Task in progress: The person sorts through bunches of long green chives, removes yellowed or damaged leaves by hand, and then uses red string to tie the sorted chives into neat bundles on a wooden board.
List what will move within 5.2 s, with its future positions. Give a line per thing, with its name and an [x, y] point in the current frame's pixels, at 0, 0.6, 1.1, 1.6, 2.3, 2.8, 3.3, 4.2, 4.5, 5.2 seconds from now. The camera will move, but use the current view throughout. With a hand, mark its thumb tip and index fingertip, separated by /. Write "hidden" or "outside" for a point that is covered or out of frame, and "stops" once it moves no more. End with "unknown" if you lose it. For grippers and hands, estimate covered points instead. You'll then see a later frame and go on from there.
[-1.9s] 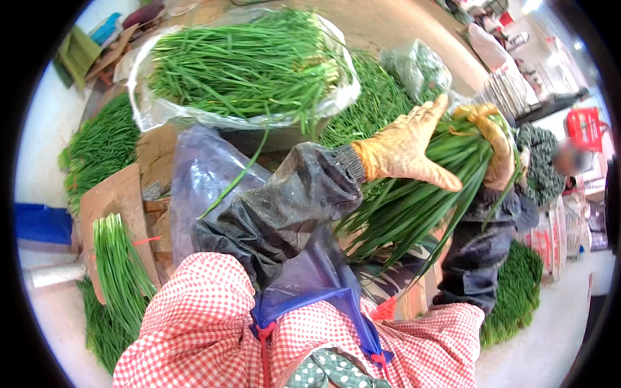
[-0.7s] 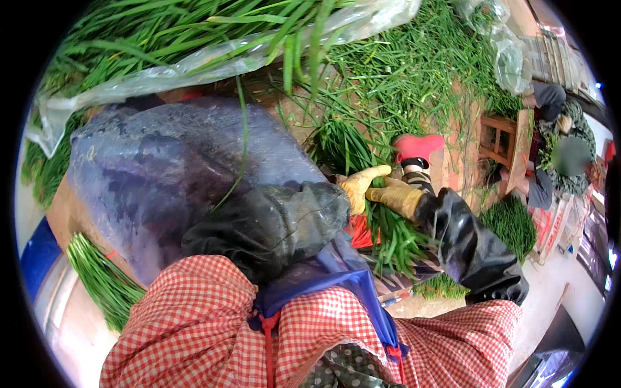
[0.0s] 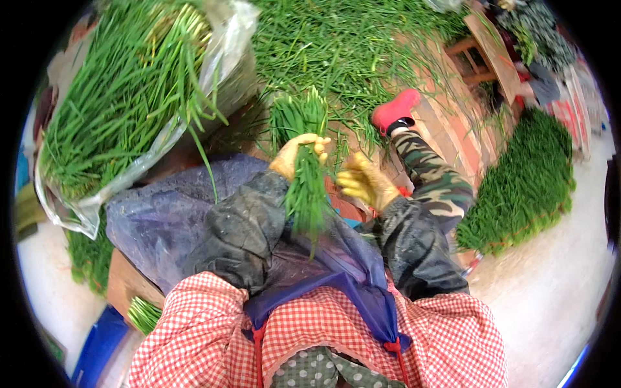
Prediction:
bunch of green chives: [306, 160] [237, 206] [153, 235] [172, 234] [170, 257] [159, 244] [156, 243] [185, 243] [176, 258] [169, 263]
left hand: [316, 139]/[329, 140] [218, 289]/[221, 266] [138, 280]/[129, 252] [157, 275]/[128, 253] [179, 306]/[144, 297] [175, 295]/[142, 284] [177, 291]/[143, 279] [173, 293]/[143, 280] [161, 293]/[119, 291] [171, 307]/[136, 310]
right hand: [360, 154]/[345, 167] [339, 77]/[311, 75] [219, 252]/[167, 202] [335, 124]/[326, 115] [241, 133]/[268, 123] [196, 162]/[200, 140] [198, 222]/[208, 250] [276, 58]/[260, 63] [182, 219]/[188, 214] [145, 142]/[133, 172]

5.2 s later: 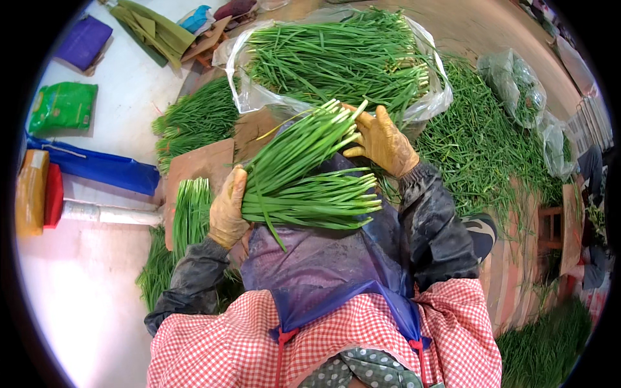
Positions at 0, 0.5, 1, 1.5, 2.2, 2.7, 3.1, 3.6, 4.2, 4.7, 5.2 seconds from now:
bunch of green chives: [299, 175] [299, 194] [307, 203] [306, 197] [313, 191] [297, 184] [299, 174] [295, 177] [298, 175] [296, 180] [283, 166]
left hand: [252, 202]/[243, 168] [247, 206]/[260, 180] [253, 205]/[274, 181] [249, 208]/[268, 180] [264, 202]/[262, 168] [256, 201]/[258, 180] [260, 206]/[260, 176] [257, 205]/[261, 181] [261, 201]/[262, 185] [258, 200]/[258, 178] [257, 204]/[260, 186]
right hand: [381, 105]/[342, 111] [351, 156]/[355, 143] [360, 148]/[367, 152] [349, 172]/[364, 173] [392, 139]/[363, 142] [367, 156]/[356, 157] [347, 152]/[336, 135] [371, 125]/[360, 118] [354, 147]/[346, 150] [350, 150]/[336, 151] [350, 176]/[343, 166]

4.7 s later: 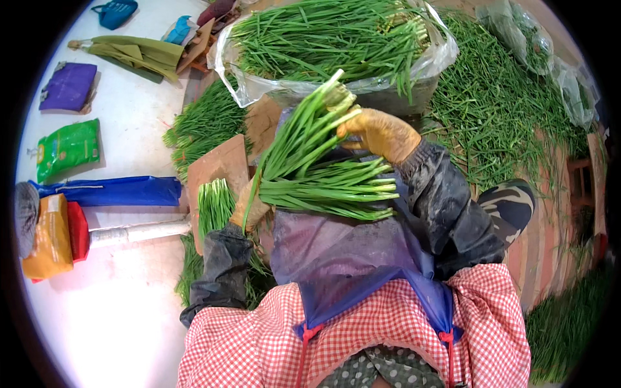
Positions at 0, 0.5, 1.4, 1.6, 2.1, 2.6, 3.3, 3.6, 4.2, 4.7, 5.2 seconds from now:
bunch of green chives: [310, 163] [296, 151] [293, 148] [291, 146] [325, 97] [321, 137] [306, 144] [308, 146] [317, 137] [308, 139] [306, 141]
left hand: [276, 191]/[272, 169] [276, 195]/[276, 176] [271, 206]/[272, 185] [252, 182]/[255, 162] [234, 144]/[228, 149] [265, 187]/[258, 201] [267, 197]/[271, 210] [260, 196]/[268, 209] [278, 176]/[281, 188] [276, 182]/[273, 199] [274, 178]/[286, 192]
right hand: [353, 121]/[340, 125] [364, 149]/[356, 140] [339, 152]/[334, 145] [354, 145]/[346, 141] [488, 105]/[470, 78] [393, 144]/[397, 136] [380, 112]/[377, 109] [433, 112]/[441, 99] [433, 106]/[432, 105] [366, 113]/[363, 108] [327, 81]/[341, 84]

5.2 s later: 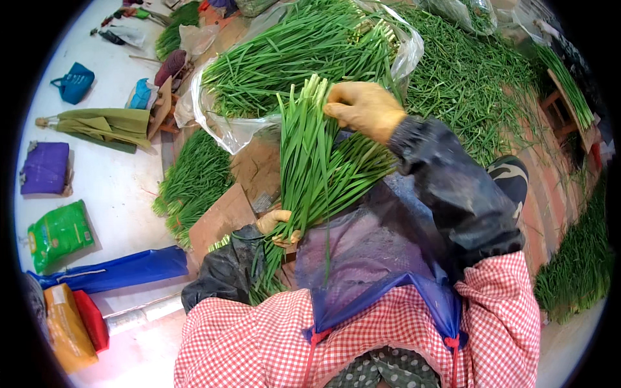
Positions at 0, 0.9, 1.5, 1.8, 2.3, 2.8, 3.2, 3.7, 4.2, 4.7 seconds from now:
bunch of green chives: [312, 170] [312, 174] [303, 178] [303, 178] stops
left hand: [291, 217]/[307, 227] [286, 222]/[286, 243] [283, 231]/[293, 240] [288, 228]/[292, 250] [290, 227]/[296, 249] [294, 224]/[299, 247] [293, 224]/[301, 247] [284, 231]/[288, 250] [285, 229]/[293, 250] [290, 226]/[299, 250]
right hand: [330, 101]/[340, 102] [336, 100]/[335, 103] [372, 110]/[371, 112] [358, 129]/[365, 120] [377, 113]/[372, 103] [429, 93]/[425, 87] [352, 164]/[348, 158] [429, 108]/[425, 94] [376, 201]/[379, 195] [359, 173]/[363, 169]

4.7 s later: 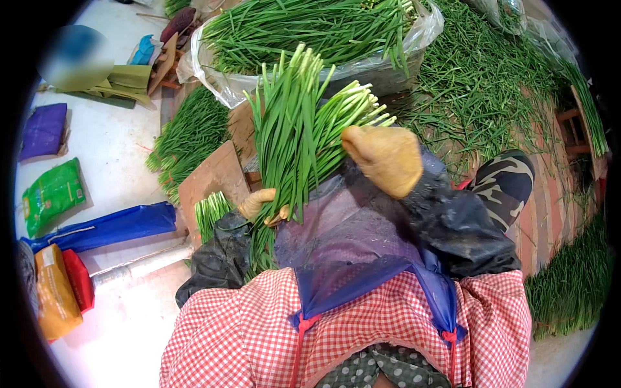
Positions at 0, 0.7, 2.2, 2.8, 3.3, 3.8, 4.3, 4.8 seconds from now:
bunch of green chives: [299, 141] [298, 140] [321, 160] [352, 139] [327, 142] [310, 161] [302, 190] [308, 172]
left hand: [275, 190]/[282, 216] [273, 191]/[292, 206] [263, 188]/[266, 155] [290, 150]/[313, 125] [267, 150]/[302, 124] [239, 189]/[261, 154] [262, 245]/[268, 210] [269, 220]/[272, 191]
right hand: [352, 141]/[357, 137] [320, 186]/[321, 185] [516, 191]/[516, 188] [459, 258]/[456, 260] [477, 235]/[476, 236] [468, 112]/[464, 99] [330, 130]/[331, 119] [305, 218]/[307, 221]

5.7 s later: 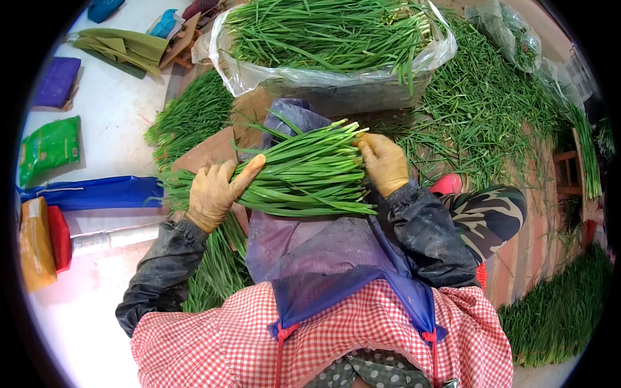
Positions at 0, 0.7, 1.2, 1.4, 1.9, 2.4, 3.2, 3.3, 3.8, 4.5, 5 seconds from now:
bunch of green chives: [296, 175] [309, 175] [347, 37] [393, 6] [328, 197] [348, 186] [342, 186] [346, 187] [337, 185] [337, 177] [332, 175]
left hand: [232, 180]/[263, 158] [244, 192]/[267, 157] [264, 10]/outside [251, 27]/outside [248, 257]/[257, 205] [332, 128]/[363, 147] [325, 135]/[363, 148] [325, 134]/[363, 148] [337, 168]/[359, 151] [325, 158]/[349, 161] [318, 154]/[346, 152]
right hand: [362, 145]/[363, 142] [370, 124]/[363, 134] [372, 142]/[364, 146] [371, 103]/[349, 102] [391, 101]/[345, 92] [396, 89]/[347, 93] [505, 132]/[490, 136] [490, 129]/[480, 137] [364, 168]/[384, 163] [389, 157]/[390, 160] [376, 165]/[378, 152]

